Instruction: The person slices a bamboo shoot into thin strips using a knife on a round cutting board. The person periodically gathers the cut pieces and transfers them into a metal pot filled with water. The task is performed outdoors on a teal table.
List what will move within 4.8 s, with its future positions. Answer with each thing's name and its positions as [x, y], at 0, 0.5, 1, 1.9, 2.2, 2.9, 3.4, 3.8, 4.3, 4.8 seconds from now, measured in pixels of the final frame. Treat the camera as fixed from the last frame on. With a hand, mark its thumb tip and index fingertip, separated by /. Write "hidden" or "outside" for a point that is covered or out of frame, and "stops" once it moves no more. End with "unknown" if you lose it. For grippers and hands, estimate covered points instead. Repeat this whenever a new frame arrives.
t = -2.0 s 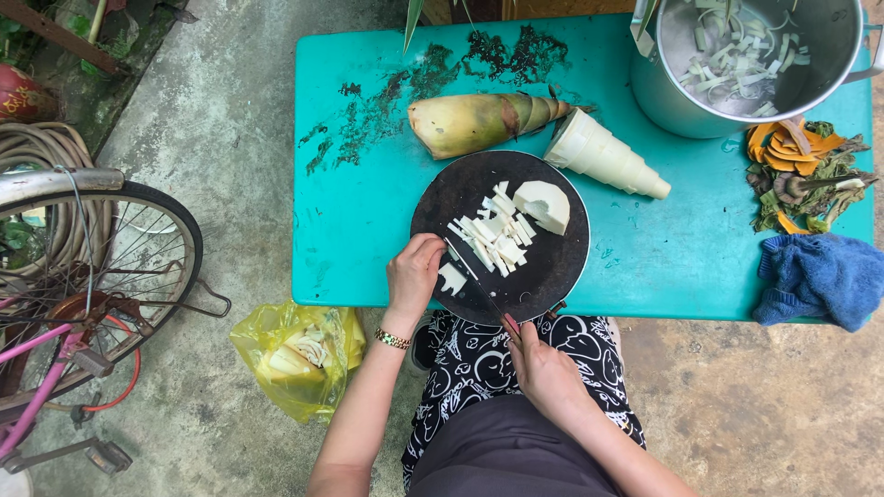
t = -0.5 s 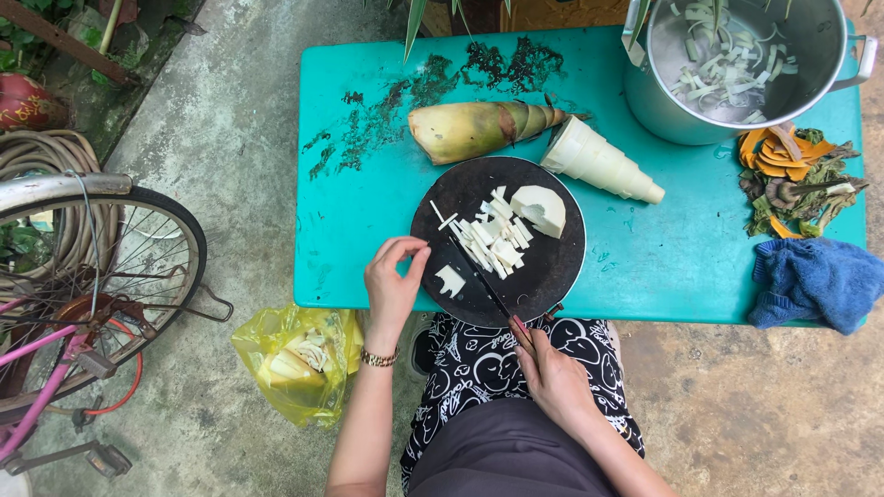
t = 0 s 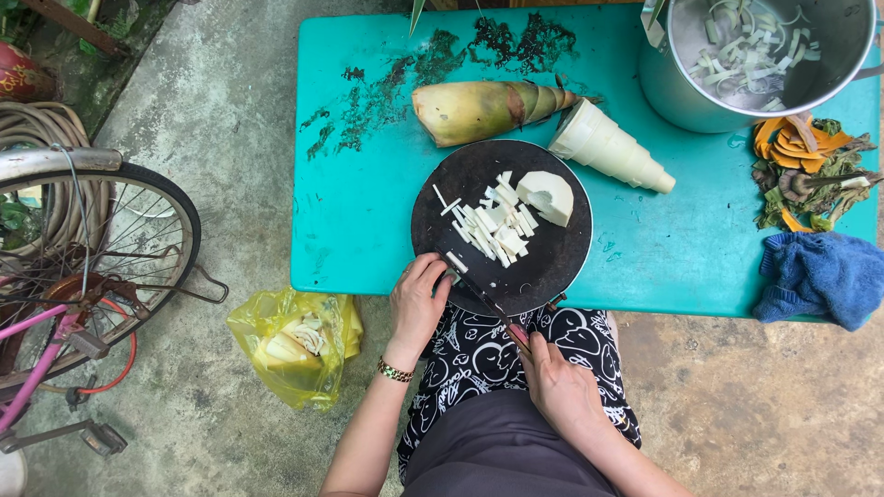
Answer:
knife with wooden handle: [497, 311] [493, 295] [491, 295] [488, 311] [498, 297] [486, 325] [505, 319] [513, 300] [506, 305] [497, 305]
broad bamboo shoot slice: hidden hidden hidden hidden hidden hidden hidden [433, 233] [452, 260] [454, 255]
left hand: [450, 278]/[444, 266] [451, 275]/[445, 265] [450, 277]/[445, 267] [446, 278]/[443, 270] [452, 269]/[448, 265] [470, 244]/[465, 242] [521, 253]/[524, 250] [430, 233]/[417, 214] [449, 267]/[444, 257] [447, 270]/[443, 257]
right hand: [523, 358]/[537, 335] [518, 337]/[528, 320] [513, 334]/[526, 325] [508, 351]/[522, 345] [518, 338]/[534, 330] [508, 367]/[520, 344] [527, 359]/[539, 342] [532, 344]/[545, 324] [523, 347]/[535, 334] [529, 355]/[539, 341]

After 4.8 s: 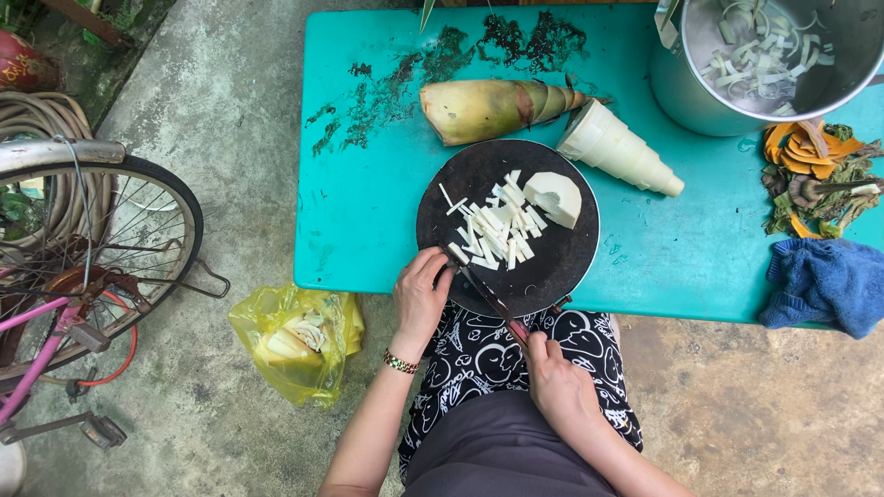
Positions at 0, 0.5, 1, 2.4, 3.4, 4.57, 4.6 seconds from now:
left hand: [449, 271]/[445, 257] [453, 272]/[446, 257] [451, 271]/[444, 259] [473, 258]/[468, 257] [445, 256]/[439, 246] [445, 266]/[441, 258] [445, 266]/[442, 257]
right hand: [530, 357]/[540, 343] [528, 360]/[541, 351] [524, 357]/[537, 347] [530, 345]/[543, 318] [524, 343]/[534, 333] [520, 359]/[533, 351] [522, 363]/[534, 354]

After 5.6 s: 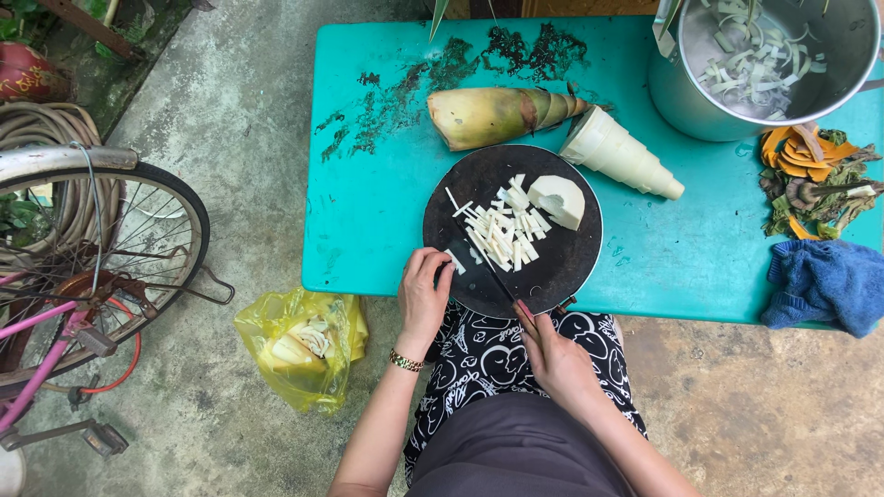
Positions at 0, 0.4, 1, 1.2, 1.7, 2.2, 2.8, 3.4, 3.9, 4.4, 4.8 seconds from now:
knife with wooden handle: [508, 293] [511, 304] [513, 307] [510, 319] [510, 316] [516, 306] [504, 309] [490, 298] [494, 317] [513, 315] [513, 310]
flat bamboo shoot slice: [454, 262] [480, 254] hidden hidden hidden hidden hidden hidden hidden hidden hidden
narrow bamboo shoot slice: hidden hidden hidden hidden hidden [483, 221] [463, 255] [460, 249] [462, 258] hidden hidden
left hand: [451, 267]/[446, 262] [441, 252]/[438, 241] [471, 257]/[470, 250] [478, 246]/[476, 243] [535, 251]/[535, 251] [476, 223]/[471, 208] [453, 257]/[453, 252] [451, 259]/[451, 253] [458, 236]/[459, 229] [523, 239]/[522, 243] [462, 241]/[453, 231]
right hand: [524, 339]/[538, 330] [532, 346]/[547, 336] [530, 345]/[545, 319] [527, 360]/[541, 337] [529, 360]/[542, 339] [532, 350]/[542, 345] [524, 358]/[533, 342] [507, 347]/[520, 340] [518, 364]/[529, 353] [530, 356]/[543, 348] [530, 355]/[541, 348]

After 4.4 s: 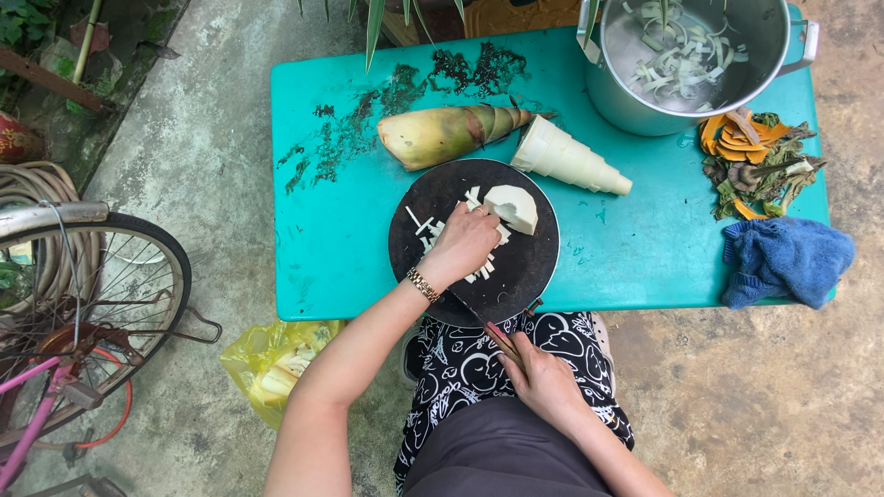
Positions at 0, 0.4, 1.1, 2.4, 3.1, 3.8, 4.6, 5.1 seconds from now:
knife with wooden handle: [482, 319] [483, 314] [467, 317] [493, 321] [478, 308] [471, 302] [460, 296] [535, 289]
narrow bamboo shoot slice: hidden [418, 248] [423, 270] hidden hidden hidden hidden hidden
small bamboo shoot slice: hidden hidden hidden hidden [425, 229] [420, 266] [420, 265] hidden
left hand: [485, 244]/[485, 248] [424, 252]/[413, 243] [417, 278]/[415, 273] [458, 229]/[448, 228] [414, 228]/[416, 223] [413, 272]/[409, 267] [417, 273]/[411, 268] [420, 242]/[398, 218]
right hand: [503, 358]/[514, 349] [502, 357]/[514, 349] [491, 365]/[505, 357] [524, 368]/[533, 338] [500, 349]/[508, 336] [495, 343]/[504, 325] [487, 331]/[496, 318] [547, 329]/[556, 309]

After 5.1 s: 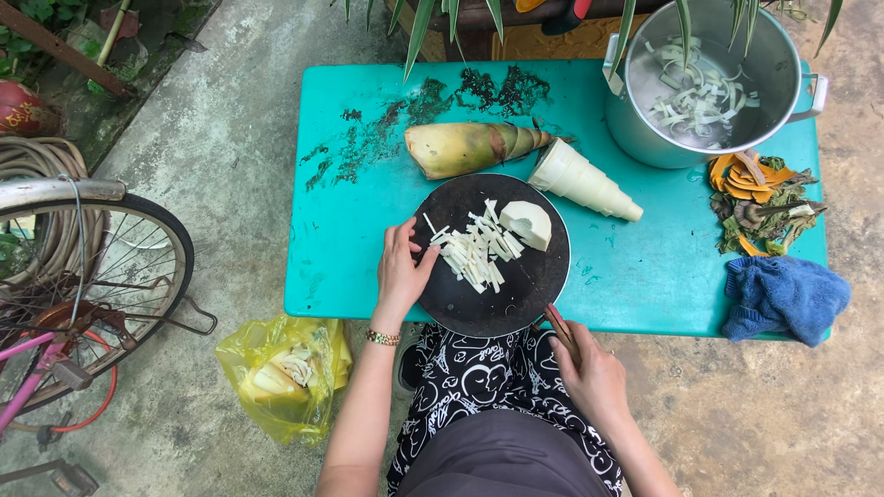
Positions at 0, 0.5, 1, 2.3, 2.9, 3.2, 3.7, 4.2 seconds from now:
knife with wooden handle: [544, 301] [542, 289] [516, 314] [533, 298] [503, 301] [513, 297] [675, 224] [772, 172]
pile of bamboo shoot strips: [477, 250] [481, 249] [490, 247] [479, 252] [465, 242] [474, 232] [661, 127] [695, 101]
left hand: [435, 248]/[416, 222] [460, 236]/[450, 223] [493, 233]/[485, 223] [506, 289]/[439, 229] [495, 263]/[439, 227] [503, 258]/[449, 215] [683, 171]/[635, 92] [667, 119]/[668, 86]
right hand: [554, 341]/[564, 323] [561, 344]/[576, 324] [542, 363]/[554, 332] [549, 334]/[540, 333] [515, 336]/[513, 340] [527, 335]/[520, 333] [682, 276]/[658, 274] [752, 214]/[780, 191]

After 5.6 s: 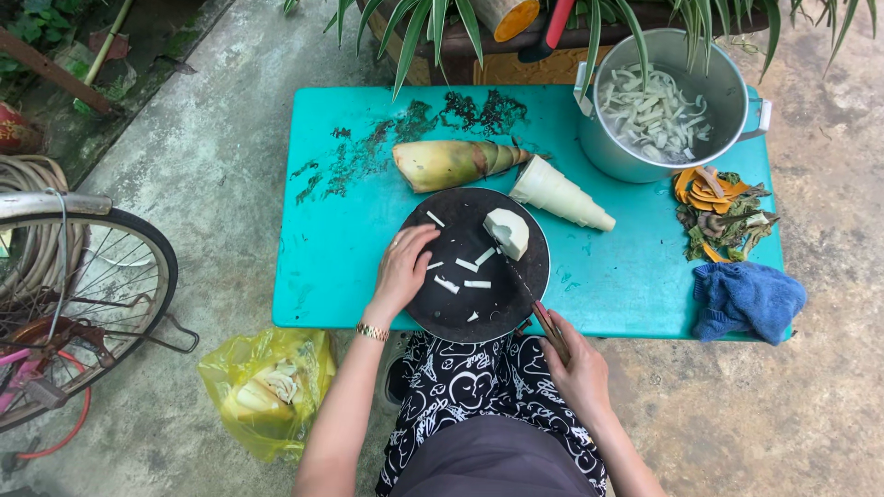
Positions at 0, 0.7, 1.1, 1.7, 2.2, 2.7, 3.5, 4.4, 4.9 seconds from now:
knife with wooden handle: [529, 297] [530, 309] [535, 308] [474, 321] [484, 312] [482, 318] stops
short bamboo shoot piece: [485, 255] [485, 255] [483, 251] [411, 268] [437, 284] [443, 281] [454, 277] stops
left hand: [432, 256]/[437, 231] [463, 266]/[458, 258] [484, 261]/[479, 244] [417, 269]/[409, 266] [444, 282]/[434, 273] [441, 283]/[434, 274] [441, 281]/[442, 276] stops
right hand: [541, 341]/[552, 310] [544, 358]/[553, 327] [553, 366]/[562, 335] [502, 364]/[504, 335] [504, 365]/[510, 336] [501, 369]/[505, 341] [508, 372]/[515, 346] [515, 373]/[521, 348] [510, 372]/[517, 357]

